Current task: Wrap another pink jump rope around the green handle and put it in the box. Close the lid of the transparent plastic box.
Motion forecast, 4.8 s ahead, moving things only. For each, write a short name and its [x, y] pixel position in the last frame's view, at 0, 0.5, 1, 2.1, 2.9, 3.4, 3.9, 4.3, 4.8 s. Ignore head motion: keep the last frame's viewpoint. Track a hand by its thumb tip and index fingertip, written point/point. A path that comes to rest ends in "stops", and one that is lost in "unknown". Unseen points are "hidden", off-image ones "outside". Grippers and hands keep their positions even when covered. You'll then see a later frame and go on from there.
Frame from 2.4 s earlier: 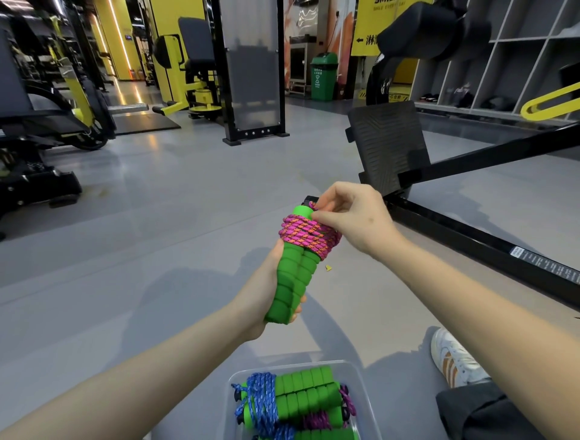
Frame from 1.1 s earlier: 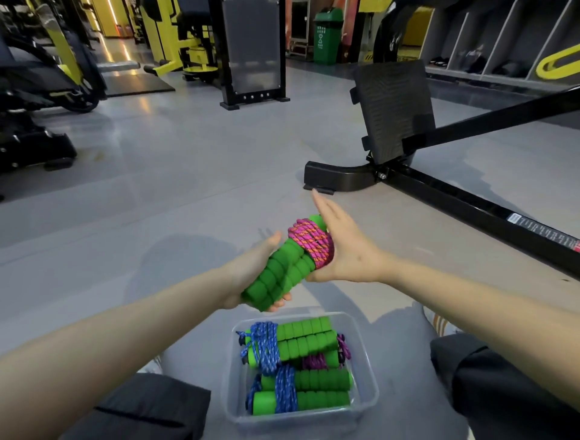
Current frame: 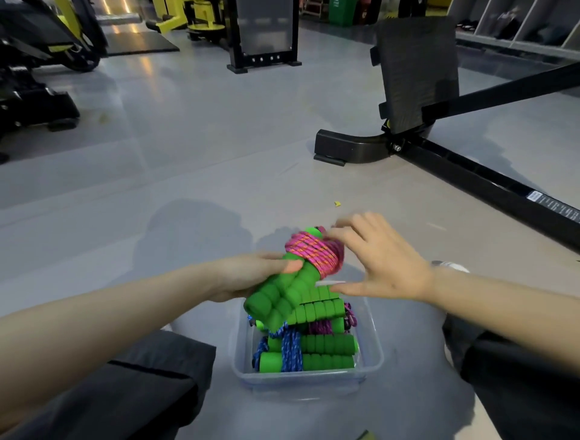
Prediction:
pink jump rope with green handles: [295, 275] [304, 338] [311, 349] [308, 313] [301, 261] [301, 261] [301, 261] [301, 261] [315, 299]
transparent plastic box: [307, 337] [307, 337] [307, 337] [302, 305] [300, 255] [300, 255] [300, 255] [300, 255] [307, 297]
clear plastic lid with blue rim: [306, 381] [306, 381] [306, 381] [306, 381] [305, 348] [309, 303] [297, 245] [306, 254] [307, 286]
left hand: [303, 264]/[311, 271] [282, 344]/[289, 315] [273, 368]/[281, 342] [232, 300]/[234, 289] [245, 306]/[242, 306] [250, 298]/[248, 310] [251, 244]/[247, 243] [264, 244]/[256, 245] [257, 268]/[247, 262]
right hand: [326, 285]/[327, 233] [324, 365]/[312, 300] [343, 347]/[325, 310] [368, 294]/[372, 304] [365, 310]/[370, 321] [371, 300]/[360, 301] [368, 242]/[363, 251] [349, 247]/[350, 256] [349, 256]/[361, 265]

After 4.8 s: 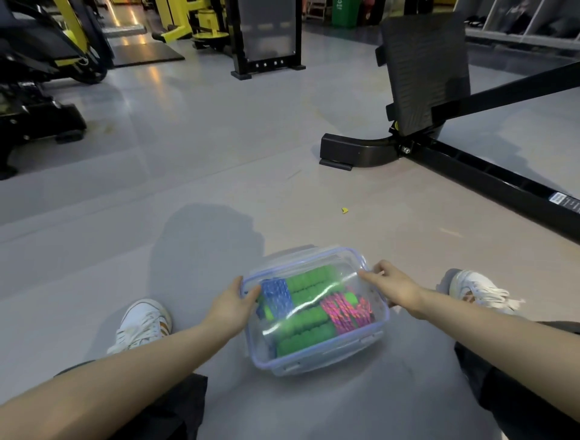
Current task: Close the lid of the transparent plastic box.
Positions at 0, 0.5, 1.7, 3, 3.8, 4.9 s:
pink jump rope with green handles: [322, 322] [348, 336] stops
transparent plastic box: [314, 316] [313, 318] [328, 347] [328, 344] [335, 351] [328, 353]
clear plastic lid with blue rim: [314, 307] [316, 302] [334, 348] [337, 328] [359, 331] [348, 360]
left hand: [260, 284]/[250, 277] [319, 288]/[304, 258] [301, 302]/[284, 290] [320, 275]/[315, 243] [330, 271]/[322, 270] [304, 307]/[309, 306]
right hand: [358, 269]/[371, 279] [364, 273]/[377, 265] [353, 305]/[375, 289] [345, 269]/[348, 249] [363, 281]/[363, 264] [372, 325]/[355, 328]

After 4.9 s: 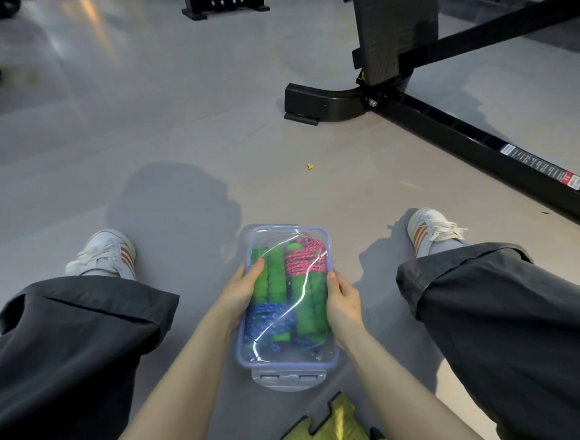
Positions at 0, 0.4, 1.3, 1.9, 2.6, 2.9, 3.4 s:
pink jump rope with green handles: [308, 286] [308, 286] [308, 286] [308, 286] [257, 264] [265, 271] [265, 271]
transparent plastic box: [287, 301] [290, 302] [287, 296] [285, 292] [267, 290] [266, 287] [267, 296]
clear plastic lid with blue rim: [287, 297] [290, 297] [287, 292] [285, 286] [266, 283] [266, 282] [267, 290]
left hand: [266, 261]/[271, 261] [281, 274]/[267, 252] [311, 360]/[292, 301] [258, 277]/[253, 269] [246, 235]/[244, 218] [254, 238]/[251, 237] [207, 269]/[190, 275]
right hand: [331, 274]/[316, 278] [334, 273]/[325, 279] [313, 290]/[322, 263] [313, 262]/[318, 259] [252, 283]/[269, 247] [259, 333]/[261, 284] [327, 273]/[336, 271]

